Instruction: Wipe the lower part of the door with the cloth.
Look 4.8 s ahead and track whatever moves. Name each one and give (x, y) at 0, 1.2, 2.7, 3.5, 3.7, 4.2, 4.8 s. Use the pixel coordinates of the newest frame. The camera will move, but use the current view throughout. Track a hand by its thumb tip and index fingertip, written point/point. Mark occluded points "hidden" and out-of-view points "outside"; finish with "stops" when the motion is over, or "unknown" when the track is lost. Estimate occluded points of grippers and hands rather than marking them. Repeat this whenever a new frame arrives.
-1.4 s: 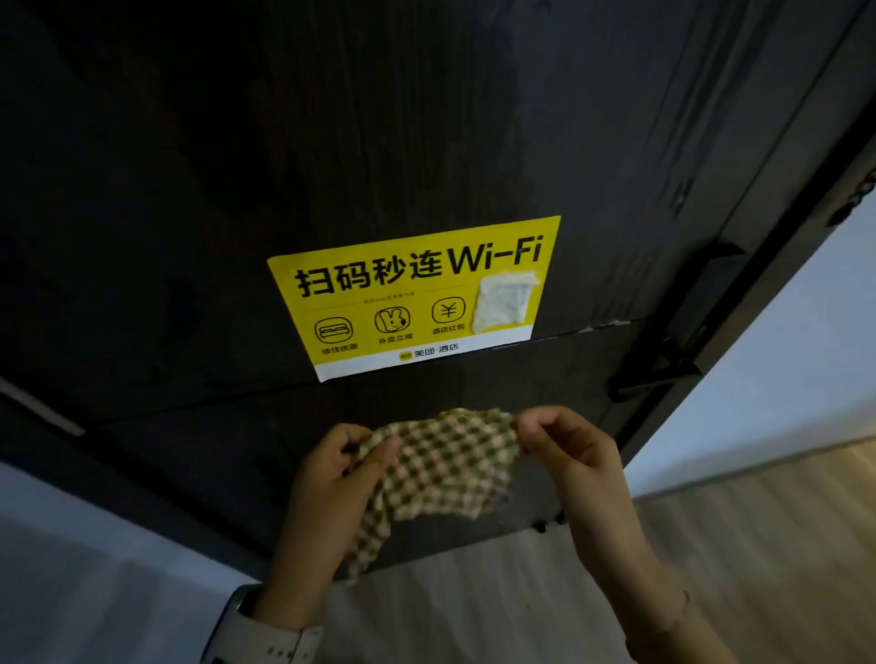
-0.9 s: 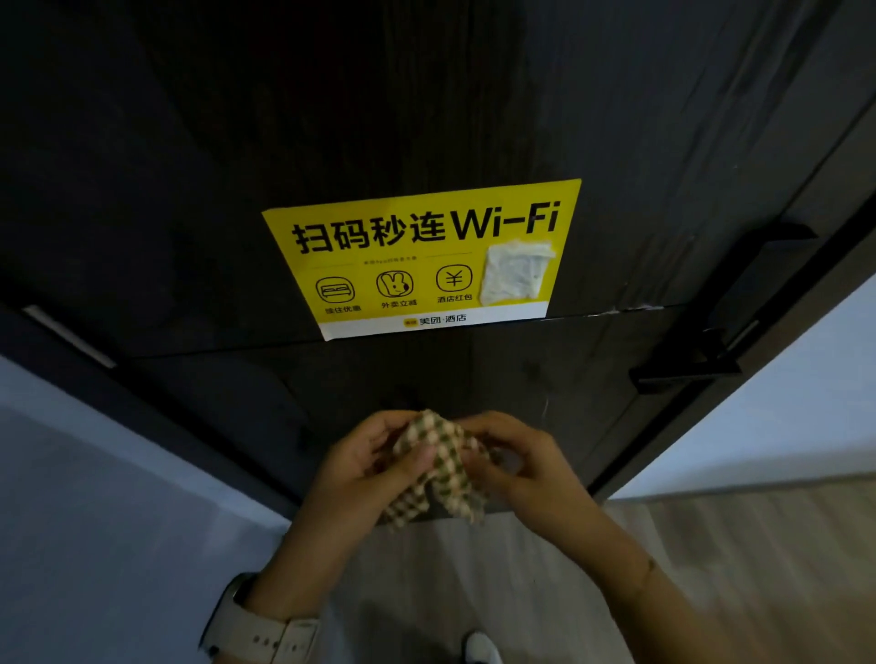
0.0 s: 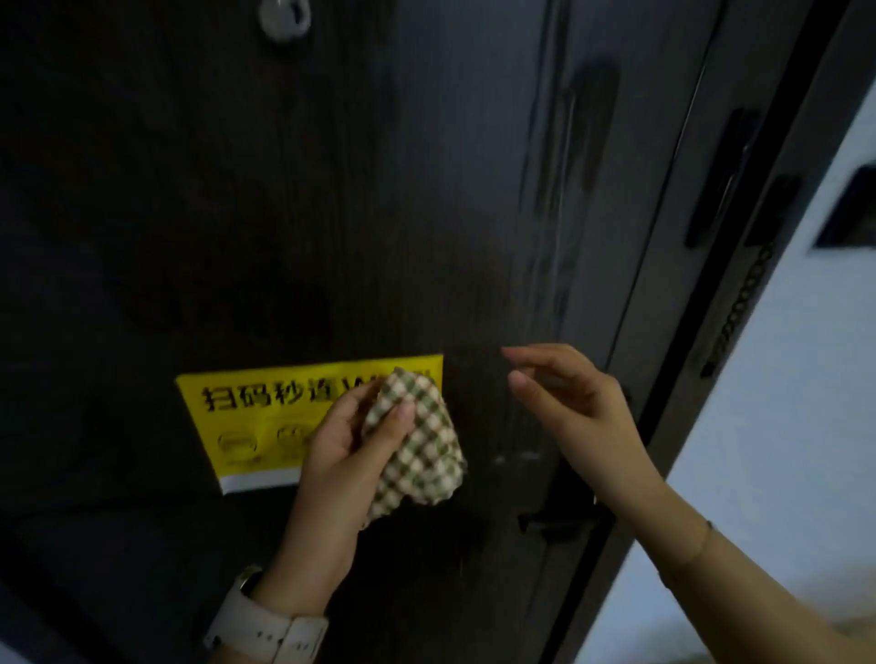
checkered cloth: (418, 445) outside outside outside outside outside outside
left hand: (410, 409)/(403, 372) outside outside outside outside outside outside
right hand: (513, 380)/(500, 358) outside outside outside outside outside outside

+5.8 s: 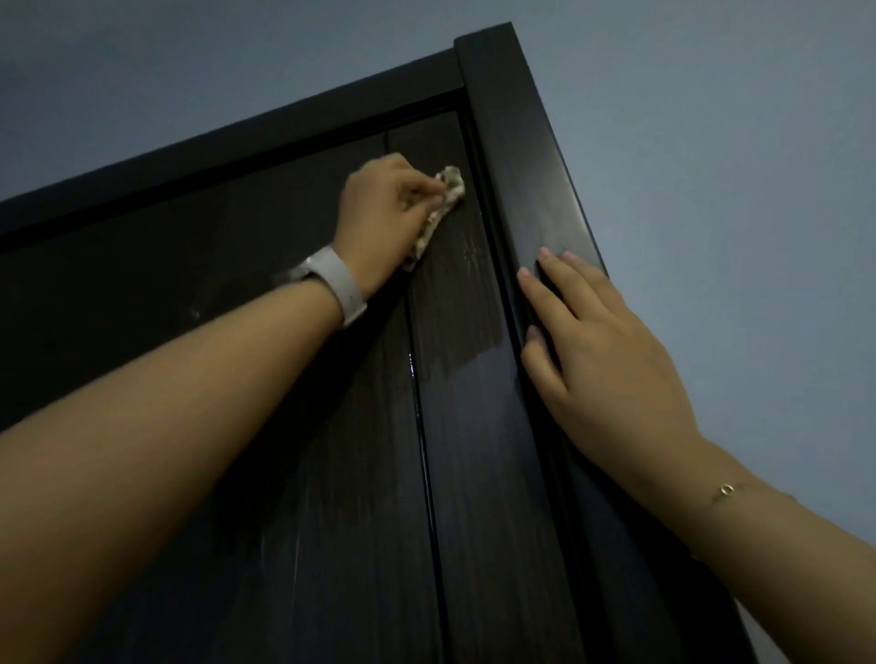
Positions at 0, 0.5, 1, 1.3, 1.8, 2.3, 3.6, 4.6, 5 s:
checkered cloth: (439, 208) (512, 535) (483, 312) (550, 575) (498, 490) outside (210, 599) outside outside
left hand: (442, 197)/(443, 188) (498, 552)/(511, 529) (484, 293)/(484, 283) (544, 567)/(554, 556) (500, 469)/(501, 453) outside (214, 570)/(214, 502) outside outside
right hand: (537, 324)/(536, 270) (581, 487)/(587, 403) (586, 512)/(592, 424) (596, 513)/(596, 427) (629, 651)/(627, 539) outside/(645, 648) outside outside outside

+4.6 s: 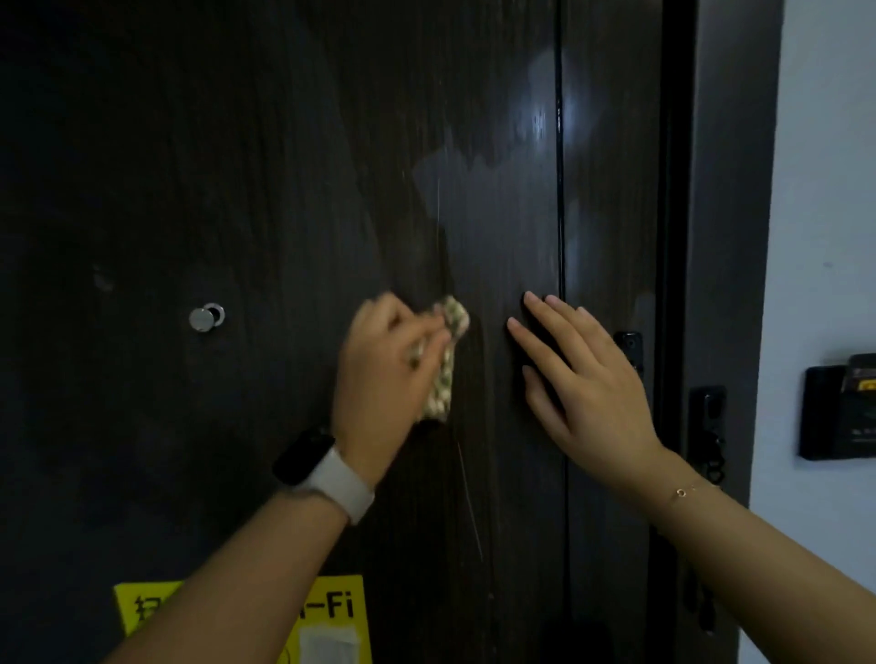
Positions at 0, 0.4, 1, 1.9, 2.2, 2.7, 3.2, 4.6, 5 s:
checkered cloth: (442, 359) (471, 470) (490, 592) (496, 432) (514, 562) (530, 544) (499, 308) (516, 119) (555, 230)
left hand: (437, 333)/(437, 320) (469, 450)/(469, 445) (487, 564)/(487, 554) (490, 408)/(484, 394) (511, 544)/(509, 531) (520, 525)/(520, 522) (498, 286)/(494, 274) (522, 122)/(509, 110) (555, 238)/(551, 227)
right hand: (528, 364)/(520, 313) (548, 456)/(547, 401) (544, 467)/(549, 417) (548, 469)/(549, 420) (552, 471)/(551, 420) (591, 459)/(582, 409) (594, 418)/(598, 370) (637, 302)/(633, 251) (639, 303)/(633, 251)

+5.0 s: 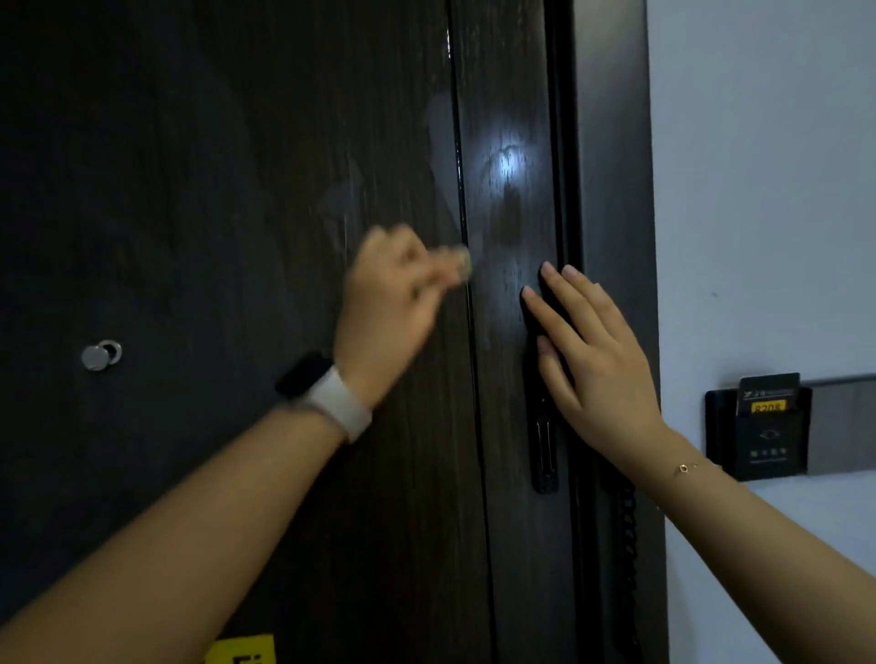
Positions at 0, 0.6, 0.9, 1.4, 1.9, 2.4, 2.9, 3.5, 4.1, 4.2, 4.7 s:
checkered cloth: (458, 266) (484, 377) (478, 226) (415, 342) (377, 268) (350, 192) (359, 233) (383, 184) (230, 118) (264, 230) (226, 143)
left hand: (457, 273)/(456, 263) (476, 383)/(481, 373) (475, 229)/(473, 223) (418, 333)/(425, 326) (366, 272)/(377, 272) (343, 196)/(346, 195) (350, 239)/(355, 242) (367, 182)/(367, 187) (223, 108)/(226, 104) (249, 233)/(260, 229) (213, 148)/(218, 147)
right hand: (543, 334)/(536, 284) (544, 334)/(535, 284) (548, 335)/(535, 283) (530, 328)/(523, 277) (424, 325)/(421, 273) (417, 340)/(427, 282) (419, 341)/(430, 282) (415, 343)/(426, 282) (306, 258)/(308, 206) stops

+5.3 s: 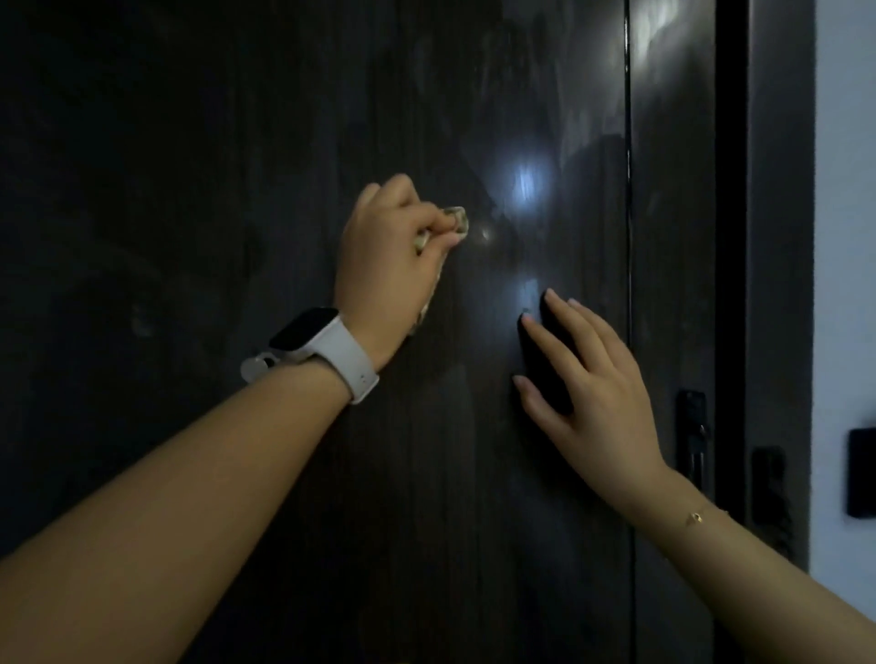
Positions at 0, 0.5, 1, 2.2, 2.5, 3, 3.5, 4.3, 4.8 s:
checkered cloth: (452, 226) (451, 383) (478, 617) (528, 511) outside outside outside outside outside
left hand: (451, 231)/(442, 231) (448, 394)/(450, 392) (475, 623)/(487, 605) (526, 517)/(525, 504) outside outside outside outside outside
right hand: (522, 374)/(533, 319) (534, 491)/(549, 415) (549, 518)/(551, 426) (605, 624)/(622, 550) (610, 660)/(628, 586) outside/(624, 630) outside outside outside

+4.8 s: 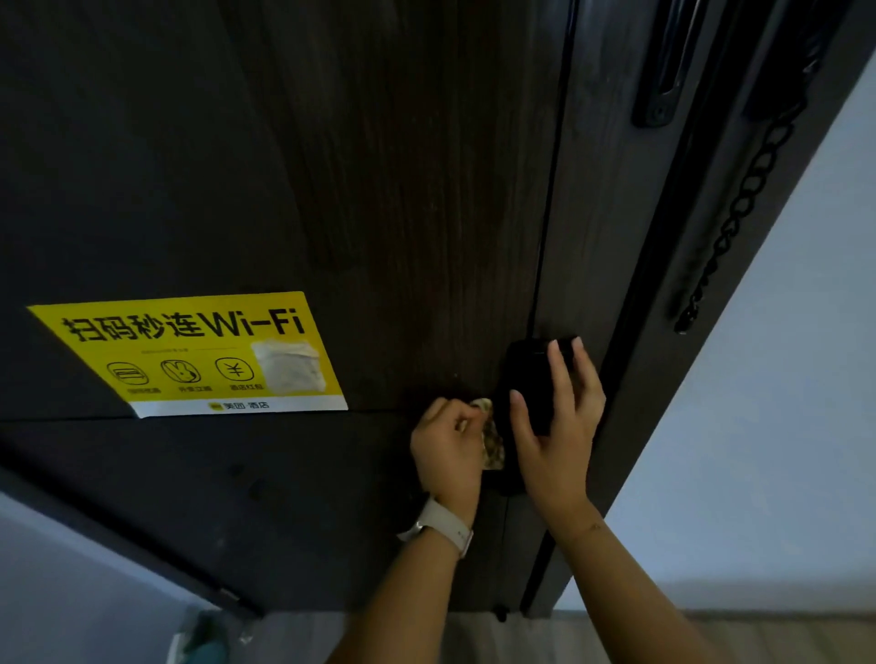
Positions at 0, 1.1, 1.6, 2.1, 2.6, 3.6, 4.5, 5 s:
checkered cloth: (487, 435) (485, 403) (496, 425) (518, 342) (571, 307) (573, 436) (528, 301) (537, 229)
left hand: (481, 415)/(481, 425) (473, 377)/(477, 378) (491, 401)/(496, 402) (509, 310)/(513, 318) (571, 267)/(574, 273) (547, 393)/(556, 376) (448, 319)/(378, 244) (419, 336)/(361, 252)
right hand: (518, 391)/(556, 343) (550, 394)/(559, 348) (546, 396)/(558, 346) (551, 397)/(560, 345) (637, 334)/(682, 266) (607, 397)/(590, 364) (561, 256)/(569, 229) (585, 176)/(592, 144)

